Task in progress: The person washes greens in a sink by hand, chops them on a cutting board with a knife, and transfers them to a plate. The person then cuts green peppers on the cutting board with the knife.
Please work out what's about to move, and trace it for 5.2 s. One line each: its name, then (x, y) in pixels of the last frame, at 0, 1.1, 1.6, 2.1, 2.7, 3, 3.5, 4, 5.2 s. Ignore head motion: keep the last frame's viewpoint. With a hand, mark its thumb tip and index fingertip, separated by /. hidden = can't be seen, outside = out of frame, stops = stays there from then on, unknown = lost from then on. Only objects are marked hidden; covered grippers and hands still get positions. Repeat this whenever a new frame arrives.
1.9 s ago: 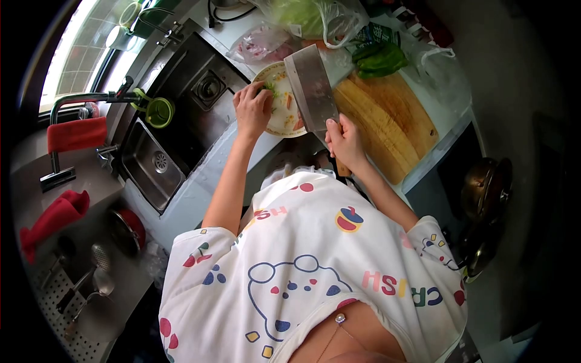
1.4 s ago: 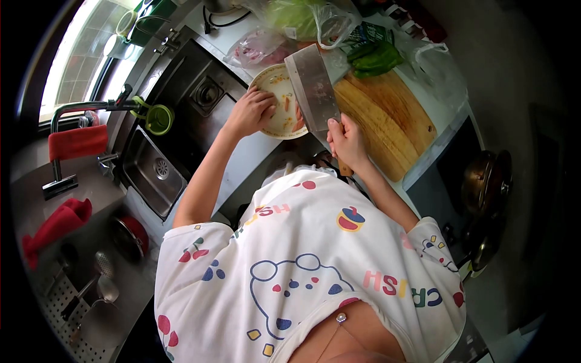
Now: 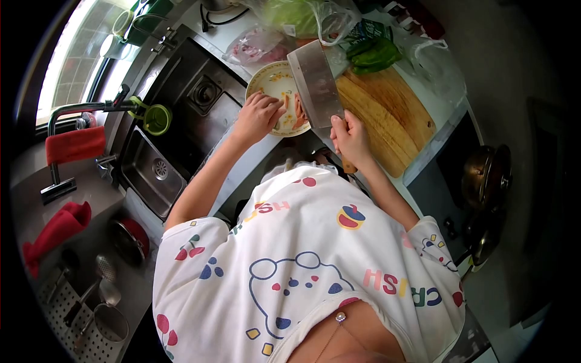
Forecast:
steel cleaver with wooden handle: (317, 89) (327, 91) (316, 93) (337, 93) (410, 122) (419, 128) (412, 127) (388, 125) (391, 125)
green pepper: (377, 61) (377, 61) (377, 61) (377, 61) (391, 59) (394, 61) (398, 115) (394, 112) (400, 112)
left hand: (282, 111)/(282, 103) (295, 120)/(297, 113) (278, 128)/(279, 118) (308, 97)/(314, 89) (384, 69)/(389, 50) (388, 69)/(400, 49) (399, 117)/(398, 113) (396, 133)/(384, 128) (400, 129)/(390, 125)
right hand: (332, 118)/(335, 128) (343, 119)/(345, 130) (335, 120)/(337, 130) (351, 126)/(360, 137) (401, 156)/(411, 147) (406, 159)/(417, 151) (402, 162)/(412, 152) (385, 159)/(389, 145) (385, 157)/(391, 144)

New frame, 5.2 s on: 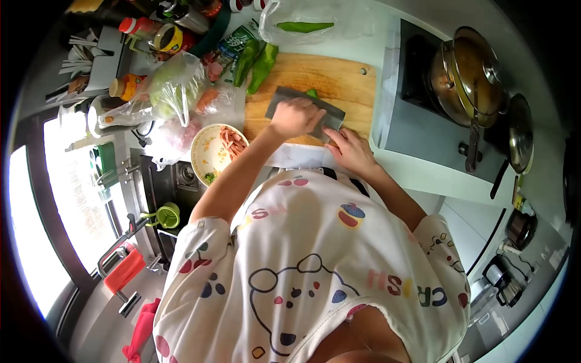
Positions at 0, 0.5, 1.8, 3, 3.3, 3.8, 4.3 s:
steel cleaver with wooden handle: (310, 114) (345, 100) (338, 108) (340, 115) (339, 102) (349, 88) (337, 86)
green pepper: (310, 94) (301, 107) (303, 108) (301, 111) (314, 97) (328, 86) (326, 86)
left hand: (320, 111)/(309, 116) (291, 123)/(302, 106) (299, 125)/(310, 110) (290, 118)/(284, 106) (306, 99)/(296, 89) (326, 84)/(313, 71) (328, 87)/(312, 80)
right hand: (329, 146)/(326, 130) (353, 136)/(358, 124) (357, 141)/(362, 134) (355, 142)/(361, 136) (358, 137)/(363, 129) (366, 120)/(372, 114) (354, 111)/(359, 102)

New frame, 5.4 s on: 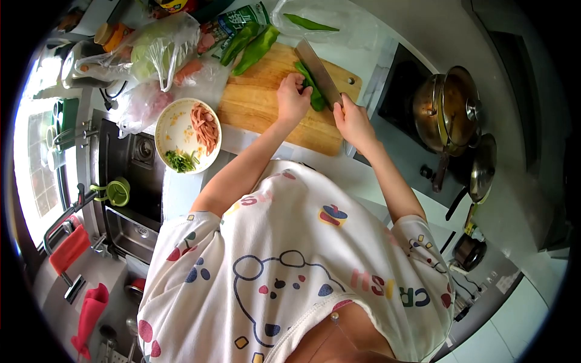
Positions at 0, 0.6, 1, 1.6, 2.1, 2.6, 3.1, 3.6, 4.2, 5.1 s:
steel cleaver with wooden handle: (319, 75) (319, 77) (315, 73) (316, 76) (318, 87) (312, 83) (318, 84) (322, 99) (338, 101) (299, 111)
green pepper: (310, 86) (309, 86) (309, 88) (309, 88) (309, 95) (306, 95) (289, 92) (282, 102) (286, 104) (271, 107)
left hand: (310, 90)/(302, 80) (307, 89)/(302, 81) (307, 91)/(301, 83) (302, 73)/(298, 76) (301, 79)/(296, 76) (297, 81)/(294, 78) (276, 84)/(279, 74) (253, 122)/(268, 118) (272, 116)/(290, 106) (280, 132)/(293, 117)
right hand: (336, 105)/(340, 104) (333, 107)/(337, 101) (330, 106)/(334, 103) (328, 113)/(332, 109) (330, 124)/(335, 115) (325, 120)/(330, 109) (328, 123)/(333, 109) (331, 131)/(335, 132) (346, 135)/(350, 138) (319, 134)/(320, 124)

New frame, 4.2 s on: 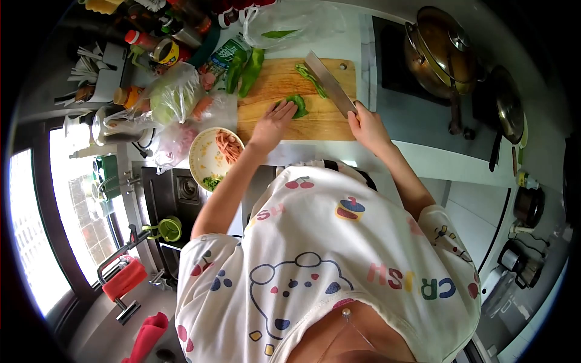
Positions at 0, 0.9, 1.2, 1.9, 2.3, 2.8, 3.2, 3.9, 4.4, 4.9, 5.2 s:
steel cleaver with wooden handle: (330, 85) (300, 107) (301, 108) (296, 89) (294, 101) (297, 108) (291, 104) (298, 99) (304, 106) (289, 98) (303, 88)
green pepper: (290, 106) (277, 113) (276, 113) (275, 112) (274, 113) (274, 112) (274, 113) (279, 112) stops
left hand: (282, 121)/(294, 107) (293, 131)/(300, 115) (292, 131)/(299, 115) (287, 130)/(299, 114) (287, 128)/(298, 114) (287, 129)/(298, 115) (287, 129)/(298, 115) (291, 128)/(301, 114) stops
right hand: (350, 113)/(356, 115) (325, 120)/(324, 112) (328, 124)/(326, 114) (316, 107)/(320, 107) (320, 119)/(327, 119) (326, 125)/(327, 118) (314, 121)/(316, 114) (323, 117)/(328, 114) (330, 122)/(332, 116) (314, 117)/(316, 109) (320, 110)/(325, 108)

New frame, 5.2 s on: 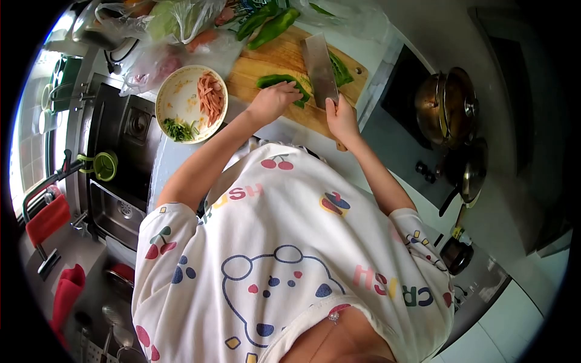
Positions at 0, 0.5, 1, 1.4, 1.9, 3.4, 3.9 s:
steel cleaver with wooden handle: (321, 72) (308, 83) (309, 84) (301, 68) (307, 78) (308, 78) (305, 86)
right hand: (327, 100)/(330, 99) (326, 110)/(330, 107) (326, 111)/(329, 106) (317, 98)/(320, 98) (324, 107)/(327, 102) (323, 106)/(326, 104) (326, 115)/(330, 108)

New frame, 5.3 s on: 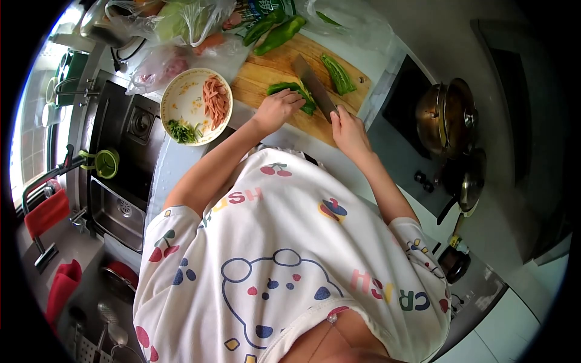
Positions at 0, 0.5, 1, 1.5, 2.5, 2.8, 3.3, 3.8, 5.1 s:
steel cleaver with wooden handle: (315, 87) (314, 92) (311, 90) (321, 80) (308, 90) (300, 79) (320, 84) (308, 90) (308, 86)
right hand: (333, 113)/(336, 110) (333, 117)/(337, 112) (327, 115)/(332, 107) (330, 103)/(334, 100) (328, 114)/(331, 109) (318, 108)/(323, 104) (332, 109)/(335, 104) (328, 115)/(331, 109) (326, 114)/(329, 101)

